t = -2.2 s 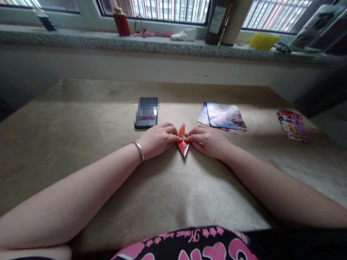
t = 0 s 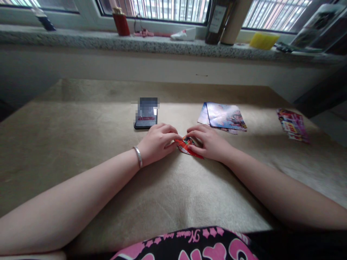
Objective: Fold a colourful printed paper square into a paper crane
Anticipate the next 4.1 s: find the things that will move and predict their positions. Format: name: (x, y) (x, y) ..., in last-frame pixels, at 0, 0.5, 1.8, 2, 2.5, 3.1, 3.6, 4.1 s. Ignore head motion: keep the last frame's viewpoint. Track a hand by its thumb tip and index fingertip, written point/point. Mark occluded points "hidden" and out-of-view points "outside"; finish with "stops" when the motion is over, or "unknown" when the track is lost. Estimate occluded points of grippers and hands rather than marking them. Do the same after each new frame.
red and white printed origami paper: (186, 146) (185, 148) (186, 141) (186, 143) (184, 143) (187, 142) (183, 141) (183, 140)
left hand: (179, 143)/(181, 142) (176, 146)/(175, 142) (173, 140)/(180, 145) (175, 143)/(178, 146) (171, 138)/(176, 142) (176, 143)/(182, 144) (178, 142)/(176, 141) (179, 142)/(177, 133)
right hand: (189, 147)/(186, 139) (188, 151)/(184, 141) (194, 144)/(191, 145) (192, 148)/(190, 147) (193, 144)/(189, 146) (192, 140)/(192, 141) (188, 140)/(189, 133) (188, 140)/(188, 133)

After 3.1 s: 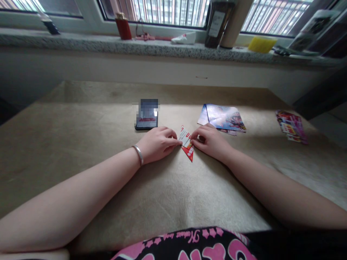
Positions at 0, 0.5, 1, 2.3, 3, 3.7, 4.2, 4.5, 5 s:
left hand: (176, 144)/(182, 145) (179, 143)/(176, 142) (179, 143)/(177, 134) (177, 141)/(181, 143) (176, 144)/(179, 144) (170, 143)/(175, 146) (172, 144)/(176, 145) (176, 152)/(183, 149) (176, 151)/(185, 146)
right hand: (192, 141)/(192, 142) (188, 141)/(189, 135) (188, 141)/(188, 134) (188, 142)/(184, 144) (190, 144)/(185, 146) (195, 144)/(187, 147) (192, 146)/(187, 145) (190, 148)/(186, 138) (191, 145)/(186, 147)

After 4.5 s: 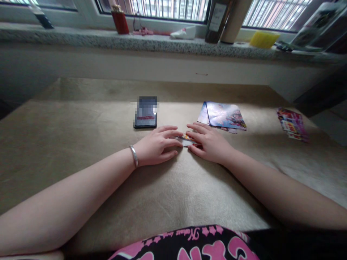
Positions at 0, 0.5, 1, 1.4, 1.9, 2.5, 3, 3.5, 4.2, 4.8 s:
left hand: (176, 151)/(182, 148) (176, 149)/(184, 145) (171, 143)/(171, 145) (168, 141)/(168, 143) (173, 143)/(180, 139) (177, 144)/(180, 144) (178, 144)/(177, 145) (178, 144)/(175, 146) (177, 146)/(176, 147) (178, 148)/(185, 145)
right hand: (189, 147)/(185, 136) (191, 144)/(186, 145) (199, 142)/(199, 145) (199, 143)/(203, 144) (188, 146)/(187, 144) (187, 147)/(186, 146) (185, 149)/(185, 148) (185, 147)/(185, 148) (186, 144)/(188, 146) (187, 143)/(188, 144)

